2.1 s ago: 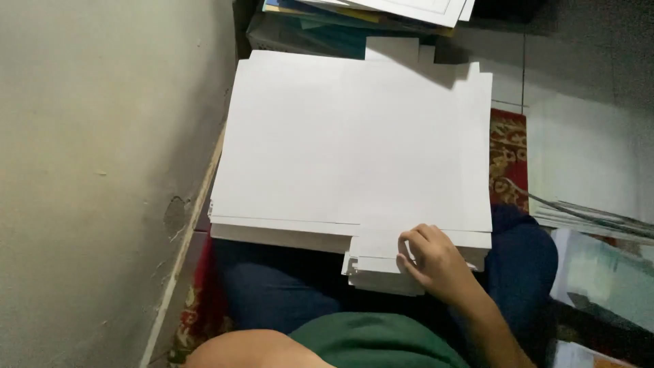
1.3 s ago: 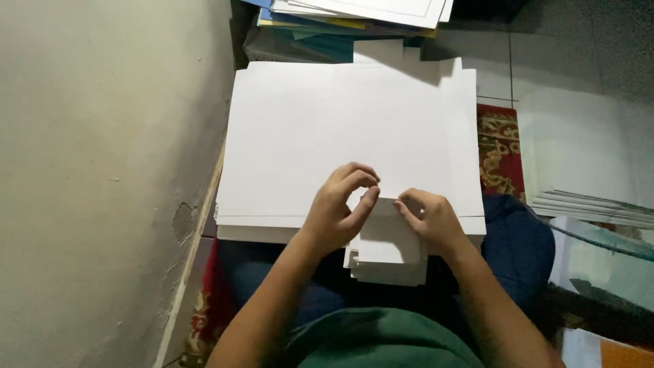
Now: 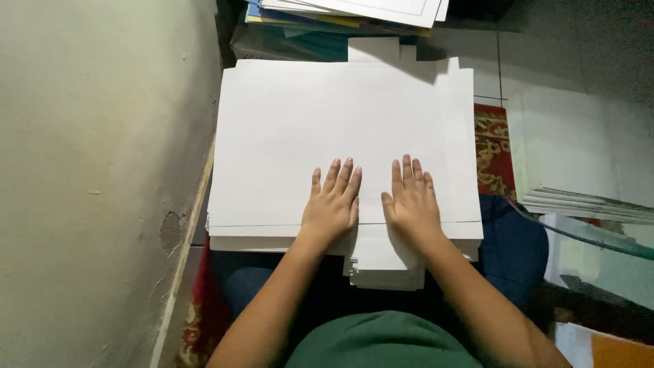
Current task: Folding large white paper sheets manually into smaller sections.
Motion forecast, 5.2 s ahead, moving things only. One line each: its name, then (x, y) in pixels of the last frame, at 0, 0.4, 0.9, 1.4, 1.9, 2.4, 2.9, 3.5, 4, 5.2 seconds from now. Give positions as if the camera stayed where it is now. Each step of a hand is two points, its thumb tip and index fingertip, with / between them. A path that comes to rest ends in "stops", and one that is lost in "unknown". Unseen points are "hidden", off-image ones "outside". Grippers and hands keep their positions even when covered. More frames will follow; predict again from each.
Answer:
white paper folder sheet: (345, 143) (345, 146) (343, 150) (343, 147) (270, 127) (245, 152) stops
left hand: (356, 200)/(360, 171) (353, 199)/(357, 169) (369, 210)/(370, 179) (374, 235)/(386, 203) (349, 225)/(354, 212) (347, 219)/(354, 199) (356, 227)/(369, 208) (356, 226)/(367, 203) stops
right hand: (381, 195)/(392, 164) (370, 186)/(375, 156) (373, 182)/(382, 152) (462, 193)/(466, 180) (417, 215)/(417, 178) (366, 222)/(369, 190) (368, 186)/(370, 157) (359, 138)/(366, 110) (364, 171)/(371, 142) (362, 147)/(369, 118)

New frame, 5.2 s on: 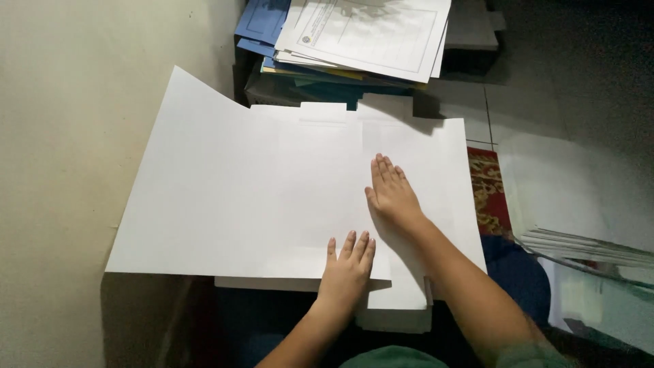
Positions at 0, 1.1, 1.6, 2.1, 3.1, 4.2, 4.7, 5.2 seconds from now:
white paper folder sheet: (255, 189) (317, 201) (383, 223) (367, 210) (357, 203) (355, 207) (357, 207) (361, 208)
left hand: (363, 267)/(372, 241) (343, 302)/(390, 267) (308, 209)/(310, 200) (302, 185)/(285, 165) (339, 173)/(325, 153) (330, 173)/(312, 153) (329, 173)/(312, 153) (325, 176)/(307, 157)
right hand: (366, 188)/(372, 161) (467, 203)/(449, 187) (480, 183)/(478, 187) (424, 205)/(435, 186) (347, 174)/(357, 149) (347, 177)/(358, 152) (381, 167)/(402, 147) (409, 199)/(428, 178)

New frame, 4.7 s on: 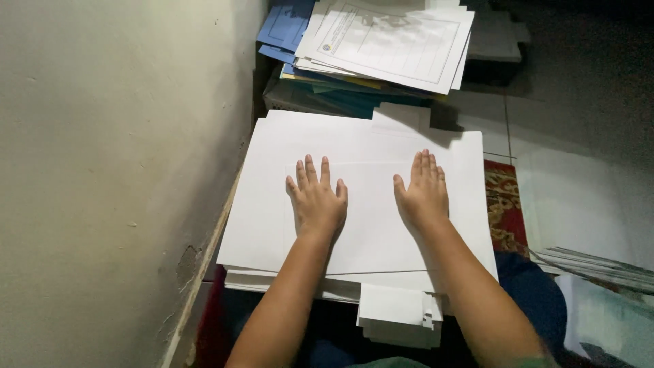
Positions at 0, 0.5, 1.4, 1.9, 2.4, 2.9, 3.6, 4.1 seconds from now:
white paper folder sheet: (368, 217) (370, 220) (369, 219) (368, 219) (365, 215) (363, 217) (368, 224) (380, 227)
left hand: (341, 182)/(325, 161) (337, 184)/(320, 164) (331, 194)/(306, 175) (319, 234)/(291, 212) (336, 167)/(303, 151) (336, 173)/(313, 149) (341, 258)/(325, 225) (376, 286)/(366, 233)
right hand: (393, 178)/(415, 159) (420, 211)/(441, 190) (403, 180)/(422, 161) (420, 214)/(437, 192) (392, 174)/(413, 155) (383, 171)/(404, 151) (427, 238)/(450, 223) (467, 225)/(445, 206)

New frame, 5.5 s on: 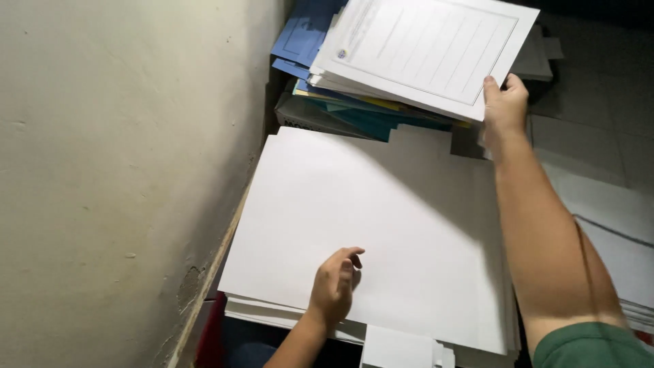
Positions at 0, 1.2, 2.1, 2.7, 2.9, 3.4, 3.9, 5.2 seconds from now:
white paper folder sheet: (427, 51) (409, 88) stops
left hand: (345, 258)/(364, 254) (365, 292)/(375, 271) (383, 303)/(377, 263) (381, 293)/(381, 261) (380, 290)/(381, 259) (375, 286)/(381, 256) (366, 285)/(373, 253) (364, 301)/(382, 297)
right hand: (493, 80)/(493, 74) outside/(407, 321) (413, 292)/(417, 295) (392, 291)/(401, 259) (391, 288)/(402, 255) (380, 284)/(388, 250) (378, 282)/(387, 250) (486, 323)/(484, 284)

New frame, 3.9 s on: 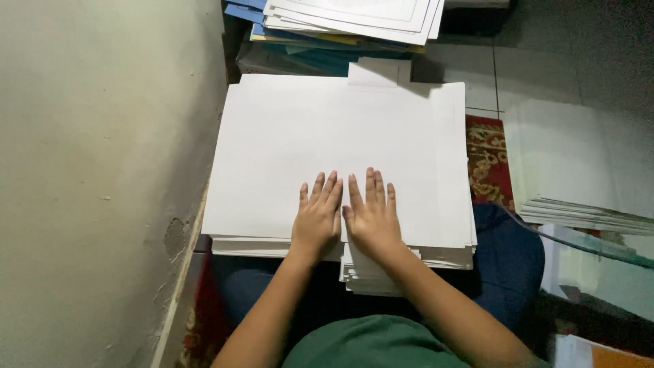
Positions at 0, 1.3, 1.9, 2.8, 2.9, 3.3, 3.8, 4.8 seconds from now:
white paper folder sheet: (340, 160) (330, 150) (248, 159) (242, 160) stops
left hand: (339, 210)/(342, 181) (333, 217)/(349, 211) (323, 244)/(327, 242) (343, 238)/(357, 217) (344, 238)/(357, 218) (351, 238)/(358, 218) (351, 244)/(358, 213) (352, 244)/(358, 216)
right hand: (349, 206)/(354, 176) (442, 220)/(441, 189) (379, 224)/(373, 177) (359, 213)/(367, 184) (360, 207)/(368, 178) (359, 189)/(367, 162) (357, 131)/(367, 103) (358, 140)/(368, 112)

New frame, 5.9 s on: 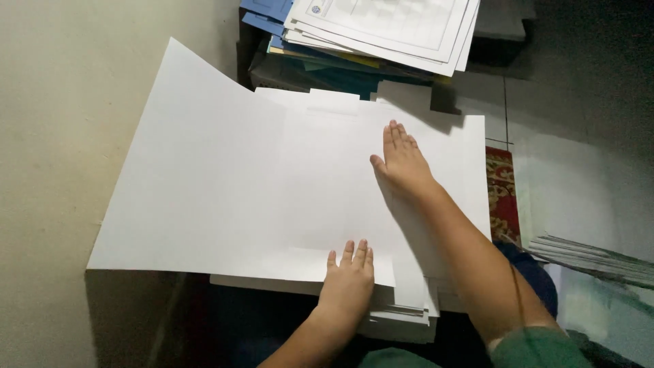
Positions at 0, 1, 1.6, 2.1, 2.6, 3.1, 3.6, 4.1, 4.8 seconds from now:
white paper folder sheet: (253, 184) (407, 235) (399, 238) (375, 204) (374, 204) (374, 205) (377, 205) (371, 204) (371, 201)
left hand: (358, 280)/(369, 249) (445, 367)/(460, 357) (314, 221)/(314, 214) (298, 174)/(285, 154) (353, 192)/(345, 165) (359, 189)/(346, 162) (357, 186)/(343, 161) stops
right hand: (373, 159)/(386, 130) (447, 211)/(442, 192) (497, 202)/(492, 201) (444, 202)/(463, 183) (372, 221)/(376, 193) (361, 184)/(376, 161) (403, 180)/(427, 159) (419, 207)/(444, 183) (353, 171)/(372, 141)

